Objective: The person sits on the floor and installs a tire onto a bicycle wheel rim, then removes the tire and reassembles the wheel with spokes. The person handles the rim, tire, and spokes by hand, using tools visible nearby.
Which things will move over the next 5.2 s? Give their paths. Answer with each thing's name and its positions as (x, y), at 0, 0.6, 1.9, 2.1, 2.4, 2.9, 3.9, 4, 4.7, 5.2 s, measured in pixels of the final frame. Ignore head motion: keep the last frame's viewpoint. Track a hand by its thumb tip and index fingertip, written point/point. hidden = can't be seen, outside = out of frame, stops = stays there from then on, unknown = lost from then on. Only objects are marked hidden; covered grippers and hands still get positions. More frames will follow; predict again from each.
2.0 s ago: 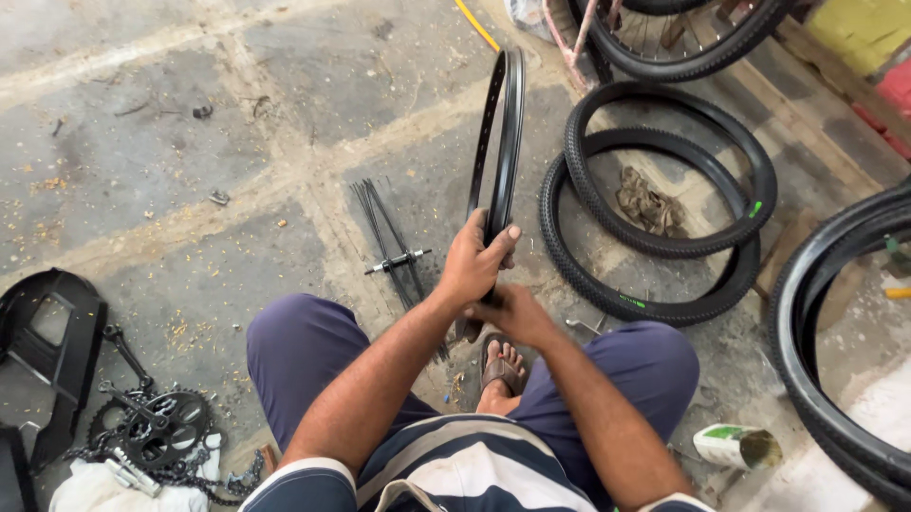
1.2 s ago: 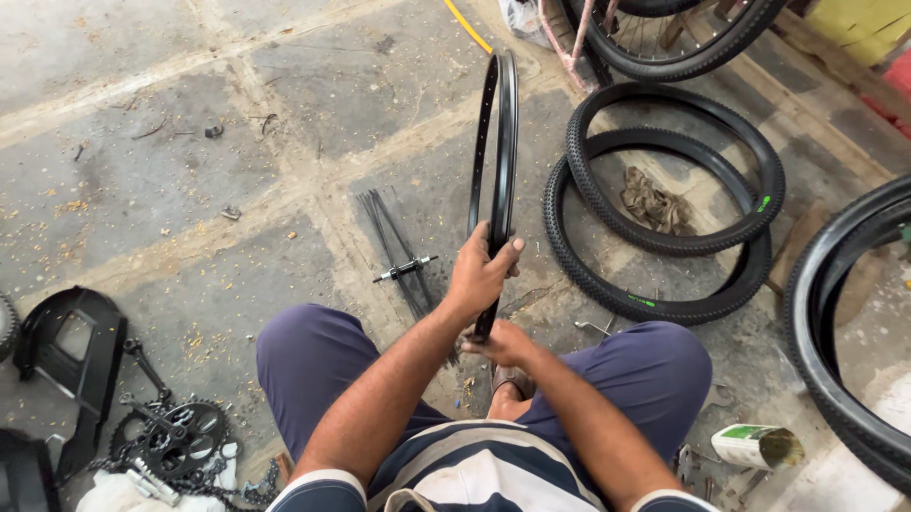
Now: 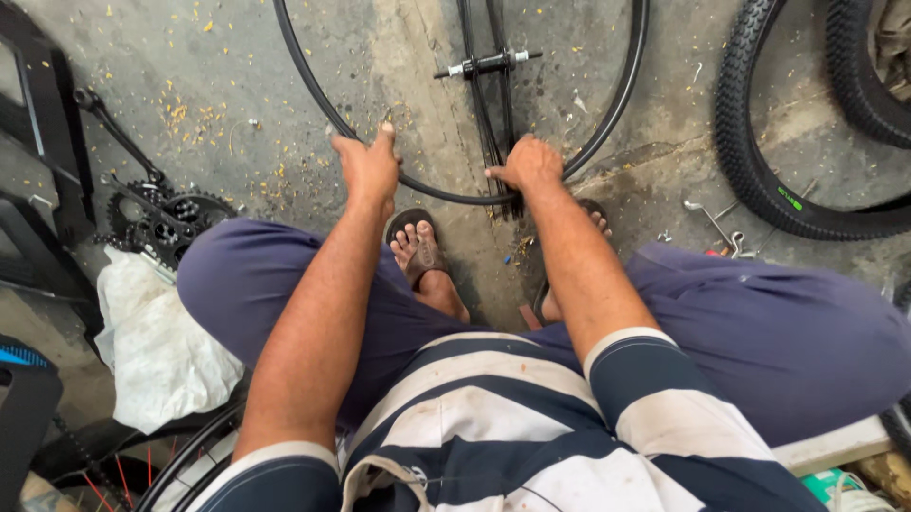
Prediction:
black bicycle wheel rim: (463, 50) (472, 37) (506, 34) (501, 31) (499, 9) stops
wheel hub with black spokes: (488, 65) (488, 41) outside outside outside outside outside outside outside outside
left hand: (387, 126)/(352, 129) (406, 146)/(369, 155) (422, 180)/(388, 180) (415, 175)/(379, 175) (420, 148)/(374, 130) (515, 75)/(483, 69) (489, 130)/(484, 115) (489, 131)/(487, 117) (488, 120)/(482, 105) (489, 110)/(486, 94)
right hand: (481, 173)/(529, 144) (502, 146)/(520, 127) (503, 94)/(522, 84) (489, 81)/(504, 74) (492, 84)/(497, 87) (499, 81)/(481, 92) (485, 49)/(484, 49) (486, 49)/(485, 51) (490, 66)/(490, 78) (503, 52)/(510, 42)

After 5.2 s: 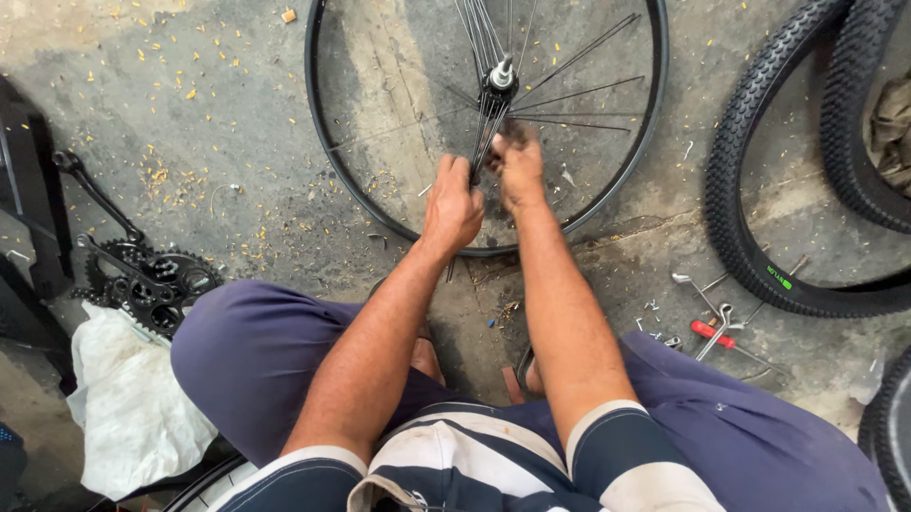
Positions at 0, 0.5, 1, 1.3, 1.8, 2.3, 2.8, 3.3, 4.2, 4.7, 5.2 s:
black bicycle wheel rim: (487, 82) (487, 82) (487, 82) (487, 82) (487, 82) (487, 82) (487, 82) (487, 82) (487, 82) (487, 82) (509, 82)
left hand: (472, 188)/(469, 172) (487, 188)/(472, 170) (507, 186)/(478, 172) (488, 186)/(478, 170) (482, 178)/(478, 170) (481, 182)/(477, 167) (474, 178)/(470, 167) (474, 176)/(476, 168) (499, 182)/(496, 193) (508, 195)/(493, 169) (500, 189)/(487, 159)
right hand: (490, 127)/(497, 115) (507, 114)/(509, 115) (504, 119)/(505, 116) (500, 121)/(503, 111) (498, 127)/(503, 116) (506, 130)/(527, 109) (496, 135)/(506, 113) (483, 144)/(496, 125) (507, 117)/(499, 118) (581, 173)/(622, 172) (662, 139)/(665, 154)

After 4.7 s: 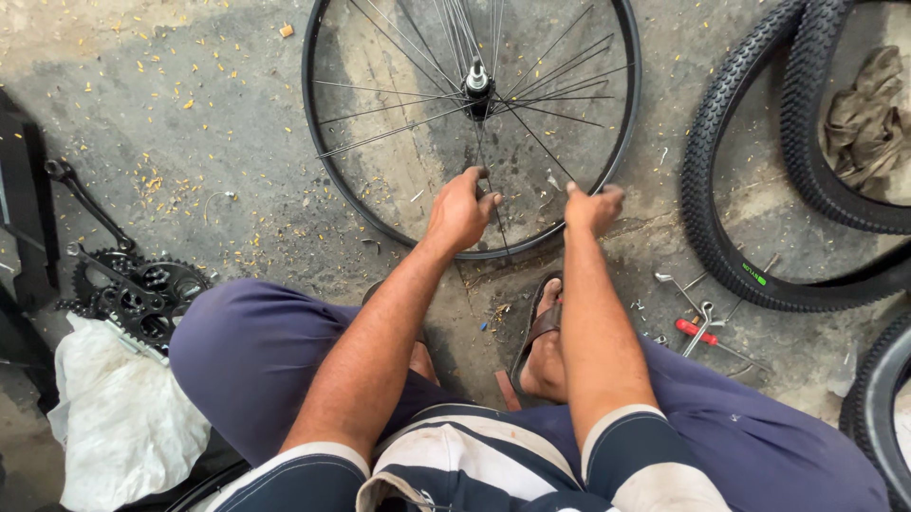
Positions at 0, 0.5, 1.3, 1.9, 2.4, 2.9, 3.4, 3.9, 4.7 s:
black bicycle wheel rim: (471, 91) (497, 88) (477, 217) (454, 229) (488, 233) (495, 239) (505, 237) (492, 218) (500, 215)
wheel hub with black spokes: (478, 91) (476, 95) (485, 205) (490, 212) (489, 206) (491, 211) (491, 210) (482, 215) (470, 223)
left hand: (498, 197)/(483, 173) (490, 192)/(477, 165) (489, 196)/(475, 169) (492, 195)/(477, 170) (491, 196)/(478, 172) (492, 195)/(473, 177) (492, 197)/(476, 177) (485, 203)/(471, 177) (474, 217)/(461, 196)
right hand: (566, 178)/(604, 178) (639, 143)/(643, 157) (695, 215)/(666, 239) (714, 221)/(694, 237) (739, 233)/(707, 252) (768, 232)/(734, 249) (776, 231)/(745, 256) (688, 170)/(686, 174) (679, 166)/(684, 162)

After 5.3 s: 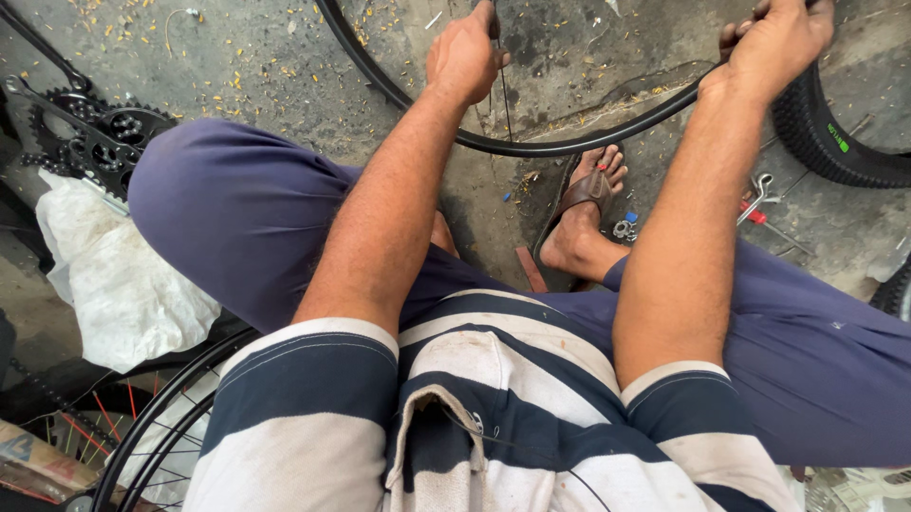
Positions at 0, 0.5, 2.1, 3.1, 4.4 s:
black bicycle wheel rim: (541, 50) (540, 49) (535, 45) outside outside
wheel hub with black spokes: (503, 64) (499, 63) (510, 55) outside outside
left hand: (505, 58)/(489, 26) (503, 58)/(487, 27) (520, 69)/(495, 14) (483, 59)/(520, 37) (470, 85)/(490, 51)
right hand: outside outside outside (792, 256)/(829, 232) (616, 229)/(624, 230)

